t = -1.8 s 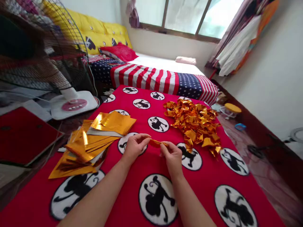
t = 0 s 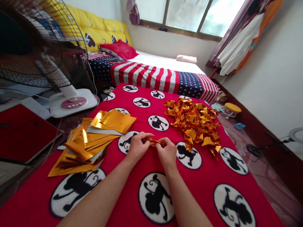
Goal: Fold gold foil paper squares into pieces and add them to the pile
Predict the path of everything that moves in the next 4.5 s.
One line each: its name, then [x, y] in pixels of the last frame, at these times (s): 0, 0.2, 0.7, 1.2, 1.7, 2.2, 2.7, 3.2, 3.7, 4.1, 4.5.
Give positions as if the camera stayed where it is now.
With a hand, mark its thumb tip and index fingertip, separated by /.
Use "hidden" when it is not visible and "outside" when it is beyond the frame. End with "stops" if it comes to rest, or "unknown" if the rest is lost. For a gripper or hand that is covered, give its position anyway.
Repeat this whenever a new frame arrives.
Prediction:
left hand: [147, 142]/[154, 136] [145, 141]/[153, 136] [152, 140]/[148, 145] [154, 140]/[148, 148] [152, 138]/[148, 145] [153, 137]/[150, 146] [154, 138]/[151, 147] [154, 138]/[151, 147] [153, 136]/[150, 146] [153, 136]/[150, 145] [154, 138]/[151, 148]
right hand: [159, 143]/[157, 144] [161, 143]/[157, 143] [161, 144]/[159, 143] [162, 139]/[160, 144] [164, 140]/[160, 144] [165, 140]/[161, 146] [165, 140]/[161, 146] [165, 141]/[161, 146] [164, 141]/[163, 145] stops

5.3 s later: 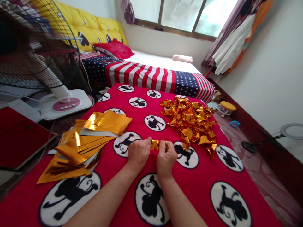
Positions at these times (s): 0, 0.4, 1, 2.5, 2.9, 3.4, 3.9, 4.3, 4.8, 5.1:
folded gold foil ingot: [155, 145] [154, 145] [155, 145] [155, 134] [154, 132] [156, 132] [156, 132] [162, 127] [167, 119] [167, 119]
left hand: [150, 138]/[148, 148] [149, 137]/[147, 147] [150, 137]/[147, 147] [148, 134]/[148, 135] [145, 126]/[147, 132] [149, 133]/[150, 132] stops
right hand: [163, 141]/[161, 146] [162, 141]/[160, 147] [162, 141]/[160, 147] [164, 134]/[162, 135] [163, 132]/[161, 134] [164, 132]/[163, 132] [163, 133]/[162, 136] [169, 131]/[169, 134] [164, 129]/[163, 130] [159, 134]/[157, 134]

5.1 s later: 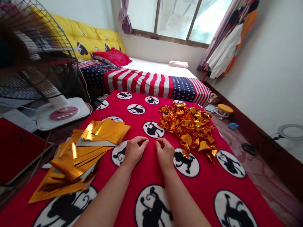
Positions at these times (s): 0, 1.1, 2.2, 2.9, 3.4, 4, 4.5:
gold foil sheet with white back: [113, 131] [113, 131] [147, 136] [138, 133] [139, 133] [140, 132] [159, 143]
left hand: [148, 141]/[149, 141] [137, 136]/[137, 129] [130, 136]/[133, 139] [126, 136]/[130, 137] [127, 135]/[130, 137] [136, 140]/[136, 137] [150, 145]/[147, 132]
right hand: [158, 142]/[156, 142] [151, 148]/[152, 140] [162, 144]/[163, 136] [161, 127]/[158, 126] [166, 122]/[163, 119] [152, 147]/[156, 136] [161, 149]/[160, 140]

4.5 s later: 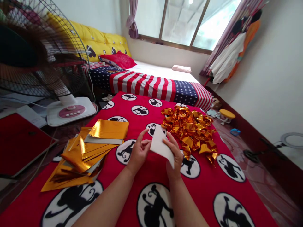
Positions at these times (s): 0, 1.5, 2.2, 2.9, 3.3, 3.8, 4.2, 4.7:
gold foil sheet with white back: [161, 144] [156, 145] [155, 144] [155, 146] [155, 146] [156, 146] [153, 148] [151, 150]
left hand: [153, 144]/[151, 132] [153, 146]/[152, 144] [150, 142]/[149, 146] [150, 141]/[150, 145] [150, 141]/[150, 143] [149, 141]/[148, 146] [146, 143]/[143, 149] [144, 145]/[141, 147]
right hand: [164, 149]/[163, 140] [162, 147]/[166, 141] [162, 145]/[162, 148] [163, 145]/[163, 149] [164, 144]/[163, 149] [165, 145]/[164, 150] [163, 145]/[162, 152] [160, 147]/[161, 152]

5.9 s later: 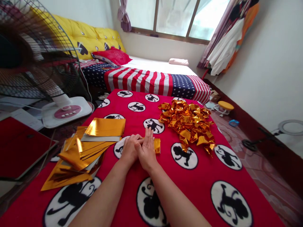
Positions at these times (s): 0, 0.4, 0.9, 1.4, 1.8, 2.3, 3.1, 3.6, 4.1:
left hand: [144, 142]/[147, 145] [148, 146]/[147, 143] [174, 149]/[169, 134] [149, 146]/[150, 136] [147, 146]/[149, 136] [146, 146]/[147, 136] [147, 156]/[147, 139] [144, 148]/[149, 143] [148, 147]/[150, 147]
right hand: [135, 143]/[147, 129] [154, 146]/[159, 134] unknown

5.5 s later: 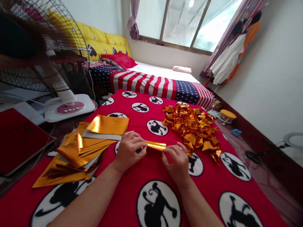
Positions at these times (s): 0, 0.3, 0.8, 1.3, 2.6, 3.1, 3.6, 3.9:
gold foil sheet with white back: [154, 146] [154, 145] [161, 134] [151, 140] [154, 140] [156, 140] [157, 139] [154, 142]
left hand: [145, 145]/[148, 146] [145, 145]/[147, 146] [142, 141]/[143, 143] [145, 139]/[145, 145] [154, 148]/[150, 140] [150, 143]/[145, 129] [145, 144]/[143, 127] [143, 147]/[152, 145]
right hand: [165, 151]/[163, 153] [166, 151]/[164, 153] [173, 148]/[171, 147] [164, 152]/[165, 143] [157, 148]/[158, 147] [166, 145]/[170, 139] [168, 147]/[168, 145] [166, 152]/[163, 149]

